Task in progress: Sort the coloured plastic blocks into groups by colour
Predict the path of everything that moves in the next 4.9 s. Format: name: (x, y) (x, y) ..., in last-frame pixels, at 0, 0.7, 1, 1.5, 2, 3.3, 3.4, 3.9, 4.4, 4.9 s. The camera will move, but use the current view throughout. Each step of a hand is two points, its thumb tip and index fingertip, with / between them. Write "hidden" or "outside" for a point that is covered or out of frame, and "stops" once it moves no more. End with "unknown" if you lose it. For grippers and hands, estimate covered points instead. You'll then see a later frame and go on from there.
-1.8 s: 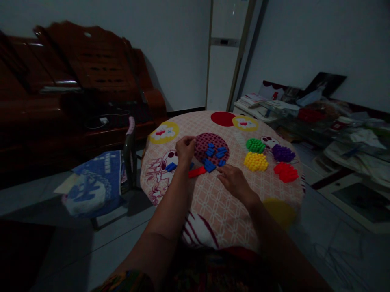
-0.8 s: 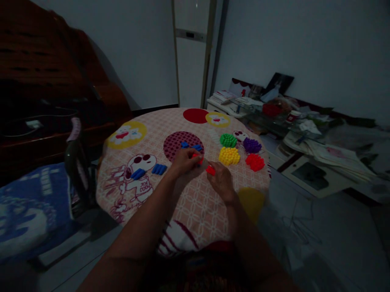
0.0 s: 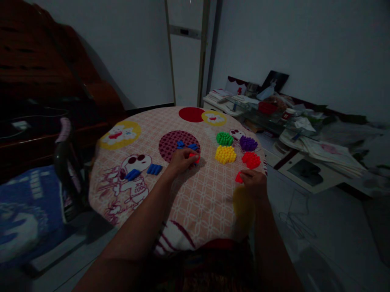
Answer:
small bunch of red blocks: (239, 178) (247, 163) hidden hidden hidden hidden hidden hidden hidden hidden
small bunch of red blocks: (194, 157) (194, 158) (202, 162) (211, 173) (216, 175) (259, 167) (259, 167) hidden hidden hidden
left hand: (200, 157)/(198, 159) (199, 157)/(197, 159) (205, 163)/(205, 160) (212, 175)/(216, 164) (215, 176)/(218, 164) (212, 172)/(215, 165) (212, 172)/(215, 165) (212, 173)/(214, 166) (209, 170)/(214, 166) (191, 160)/(193, 161)
right hand: (241, 174)/(239, 174) (247, 161)/(247, 164) (241, 162)/(241, 163) (214, 172)/(211, 165) (219, 177)/(218, 173) (254, 168)/(260, 166) (254, 168)/(260, 166) (258, 169)/(260, 167) (237, 167)/(237, 168) (226, 172)/(225, 175)

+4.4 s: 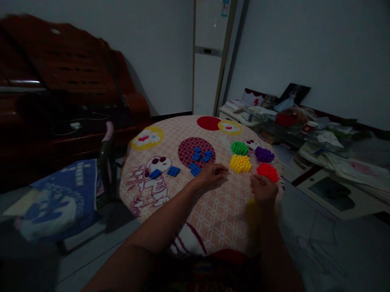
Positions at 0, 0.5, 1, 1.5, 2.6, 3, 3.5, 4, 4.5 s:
small bunch of blue blocks: (195, 170) (195, 170) (195, 170) (224, 181) (242, 178) stops
left hand: (224, 177)/(229, 173) (206, 166)/(208, 167) (195, 170)/(193, 167) (226, 177)/(223, 171) (237, 181)/(238, 177) (238, 186)/(240, 180) (239, 186)/(240, 178) (226, 172)/(229, 168) (200, 159)/(200, 153)
right hand: (252, 178)/(252, 179) (240, 181)/(239, 184) (239, 181)/(239, 184) (227, 185)/(226, 182) (242, 184)/(244, 187) (243, 185)/(244, 188) (242, 186)/(243, 186) (247, 187)/(244, 185) (248, 186)/(245, 185)

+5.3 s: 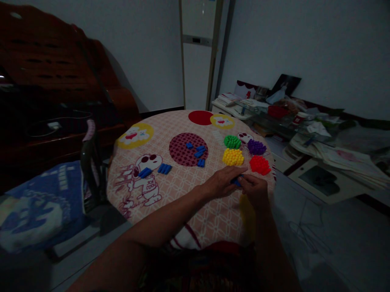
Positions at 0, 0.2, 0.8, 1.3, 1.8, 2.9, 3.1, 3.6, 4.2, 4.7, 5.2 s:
small bunch of blue blocks: (238, 182) (246, 175) (241, 174) (240, 174) (240, 174) hidden hidden hidden hidden hidden hidden
small bunch of blue blocks: (202, 148) (202, 148) (202, 148) (202, 148) (201, 150) (253, 170) (253, 172) (251, 173) (246, 180) (245, 180) (242, 176)
small bunch of blue blocks: (199, 153) (199, 153) (199, 153) (199, 153) (197, 152) (228, 170) (225, 167) (228, 173) stops
left hand: (240, 186)/(247, 170) (234, 178)/(236, 160) (233, 185)/(234, 167) (230, 183)/(233, 167) (200, 156)/(200, 150) (230, 174)/(232, 167) (226, 171)/(227, 166) (229, 178)/(231, 172) stops
right hand: (239, 178)/(239, 182) (249, 174)/(251, 175) (246, 171)/(244, 173) (245, 170)/(243, 173) (246, 171)/(243, 175) (255, 169)/(251, 177) (256, 170)/(253, 178) (255, 172)/(250, 177) (250, 182)/(249, 180) (244, 182)/(247, 176) (241, 181)/(240, 176)

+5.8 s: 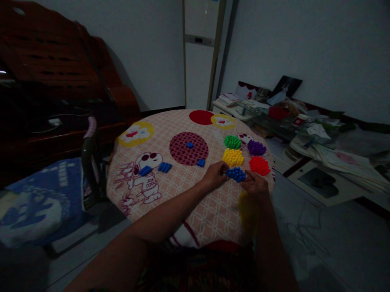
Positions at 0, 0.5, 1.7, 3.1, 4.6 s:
small blue block piece: (190, 145) (190, 145) (207, 154) hidden hidden
small blue block piece: (200, 162) (200, 162) (200, 162) (200, 162) (233, 176)
left hand: (226, 179)/(228, 171) (205, 157)/(209, 149) (207, 156)/(209, 152) (233, 178)/(232, 176) (235, 181)/(234, 177)
right hand: (241, 182)/(243, 172) (247, 175)/(246, 173) stops

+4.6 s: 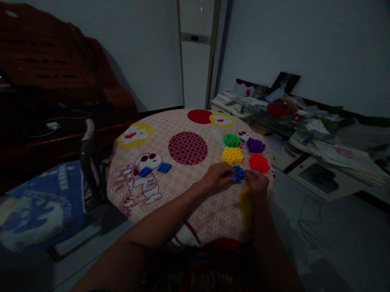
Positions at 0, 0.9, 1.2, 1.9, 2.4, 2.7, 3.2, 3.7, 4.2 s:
row of blue blocks: (164, 167) (164, 167) (164, 167) (195, 171) (221, 174) (240, 177) hidden hidden hidden
left hand: (235, 179)/(234, 175) (235, 186)/(236, 163) (236, 186)/(235, 163) (168, 169)/(169, 164) (220, 180)/(226, 170) (238, 182)/(243, 173) (247, 184)/(250, 180) (247, 182)/(249, 176) (224, 176)/(227, 160)

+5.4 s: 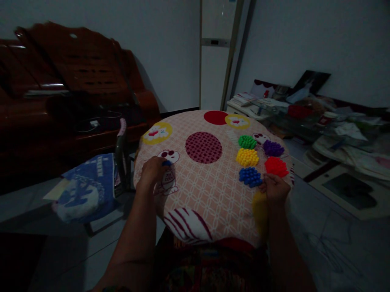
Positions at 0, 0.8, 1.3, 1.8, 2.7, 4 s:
yellow block cluster: (247, 157) (247, 157) (247, 157) (247, 157) (221, 142) (197, 134)
green block cluster: (247, 142) (247, 142) (247, 142) (247, 142) (247, 142) (218, 149)
purple block cluster: (273, 148) (273, 148) (273, 148) (273, 148) (273, 148) (220, 142)
red block cluster: (276, 167) (276, 167) (276, 167) (276, 167) (235, 156) (204, 144)
small bunch of blue blocks: (249, 176) (249, 176) (249, 176) (249, 176) (225, 159) (191, 167)
row of blue blocks: (166, 164) (245, 178) (247, 180) (244, 179) hidden hidden
left hand: (165, 167)/(167, 164) (244, 189)/(244, 181) (244, 186)/(246, 177) (242, 186)/(241, 178) (223, 163)/(229, 147) (193, 147)/(195, 145)
right hand: (264, 176)/(264, 177) (264, 176)/(263, 176) (264, 176)/(262, 176) (264, 175)/(262, 176) (238, 144)/(238, 141) (216, 142)/(215, 137)

